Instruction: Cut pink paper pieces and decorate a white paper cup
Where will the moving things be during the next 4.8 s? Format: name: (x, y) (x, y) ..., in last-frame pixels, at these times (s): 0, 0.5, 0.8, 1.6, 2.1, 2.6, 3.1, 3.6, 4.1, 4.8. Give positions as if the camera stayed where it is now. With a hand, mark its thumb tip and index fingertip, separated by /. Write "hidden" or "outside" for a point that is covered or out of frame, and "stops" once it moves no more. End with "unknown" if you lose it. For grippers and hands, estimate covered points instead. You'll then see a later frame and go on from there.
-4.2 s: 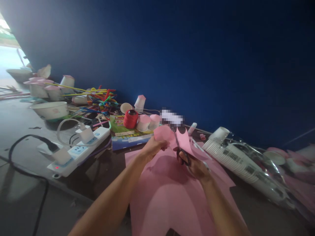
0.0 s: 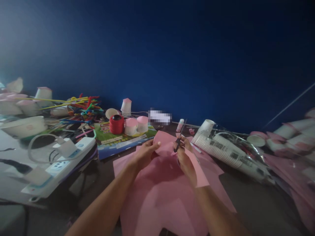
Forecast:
black-handled scissors: (175, 142) (171, 143) (169, 145) (169, 147) (169, 149) (168, 148) (168, 148) (170, 147) (167, 148) (167, 147)
round pink paper piece: (164, 142) (154, 135) (153, 135) stops
pink paper sheet with curved cutouts: (197, 167) (194, 164) (195, 169) (196, 169) (198, 165) (198, 165) (199, 165) (198, 165) (198, 172) (233, 200)
left hand: (163, 144)/(165, 143) (156, 139)/(154, 140) (155, 139)/(153, 141) (155, 140)/(151, 144) (152, 138)/(152, 138) (152, 137)/(150, 138) (151, 138)/(149, 141) (152, 137)/(150, 140) stops

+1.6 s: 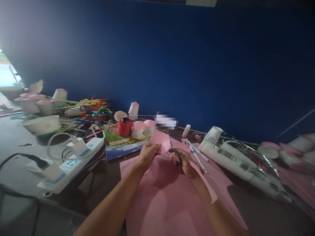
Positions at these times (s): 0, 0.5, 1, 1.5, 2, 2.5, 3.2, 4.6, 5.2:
black-handled scissors: (176, 152) (176, 154) (175, 153) (174, 153) (177, 152) (174, 153) (174, 152) (185, 146) (175, 152)
round pink paper piece: (161, 140) (159, 140) (158, 139) (158, 140) (159, 139) (159, 139) (159, 140) (171, 144) (165, 142)
pink paper sheet with curved cutouts: (203, 177) (205, 173) (206, 173) (207, 174) (205, 173) (205, 181) (244, 214) stops
left hand: (162, 145)/(158, 147) (159, 142)/(159, 142) (159, 141)/(157, 142) (159, 142)/(156, 144) (160, 141)/(157, 144) (160, 142)/(159, 142) (160, 142)/(159, 144) (168, 145)/(169, 141) unknown
right hand: (172, 152)/(170, 154) (173, 154)/(170, 154) (173, 154)/(169, 154) (172, 155)/(169, 154) (176, 151)/(172, 153) (173, 152)/(169, 155) (172, 153)/(168, 155) (178, 149)/(180, 143) (172, 152)/(170, 151)

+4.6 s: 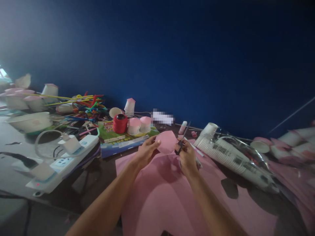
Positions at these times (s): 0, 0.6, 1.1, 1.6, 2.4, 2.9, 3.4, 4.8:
black-handled scissors: (181, 142) (171, 149) stops
round pink paper piece: (166, 141) (161, 139) (157, 138) (155, 137) (153, 136) (152, 136) (152, 136) (154, 139)
right hand: (174, 145)/(176, 139) (168, 149)/(166, 147) (167, 150)/(164, 150) (165, 150)/(164, 149) (166, 153)/(164, 151) (166, 154)/(164, 152) (166, 153)/(165, 152) (168, 152)/(165, 151)

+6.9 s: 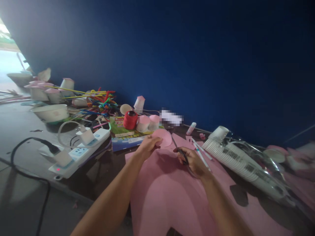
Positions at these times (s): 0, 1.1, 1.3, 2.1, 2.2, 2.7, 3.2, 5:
black-handled scissors: (179, 151) (178, 147) (179, 147) (177, 147) (178, 147) (178, 147) (182, 146) (191, 142)
left hand: (163, 139)/(160, 140) (164, 134)/(160, 138) (163, 134)/(160, 137) (169, 140)/(167, 142) stops
right hand: (176, 152)/(173, 152) (175, 150)/(173, 147) (175, 150)/(173, 147) (172, 151)/(172, 148) (172, 151)/(172, 147) (173, 150)/(172, 146) (178, 147)/(176, 146) (185, 145)/(189, 138)

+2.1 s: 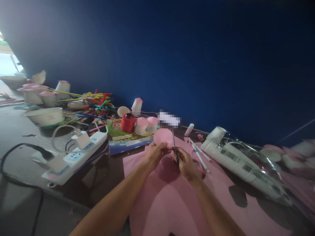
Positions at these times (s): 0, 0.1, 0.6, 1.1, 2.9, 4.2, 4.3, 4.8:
black-handled scissors: (175, 149) (176, 149) (176, 149) (180, 148) (190, 144) (191, 147) (191, 147) (191, 144)
round pink paper piece: (163, 137) (164, 137) (164, 138) (164, 137) hidden (174, 145) (177, 146) (174, 145)
right hand: (171, 154)/(170, 150) (171, 153)/(170, 150) (171, 152)/(170, 149) (176, 150)/(174, 148) (184, 147)/(187, 140) (188, 143)/(188, 141) (188, 143)/(188, 141) (183, 145)/(186, 139)

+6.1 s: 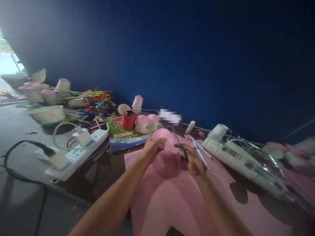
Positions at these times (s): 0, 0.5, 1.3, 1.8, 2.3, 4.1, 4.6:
right hand: (177, 148)/(174, 146) (175, 151)/(172, 149) (174, 150)/(172, 153) (173, 150)/(171, 154) (173, 151)/(170, 151) (178, 150)/(175, 152) (177, 150)/(174, 153)

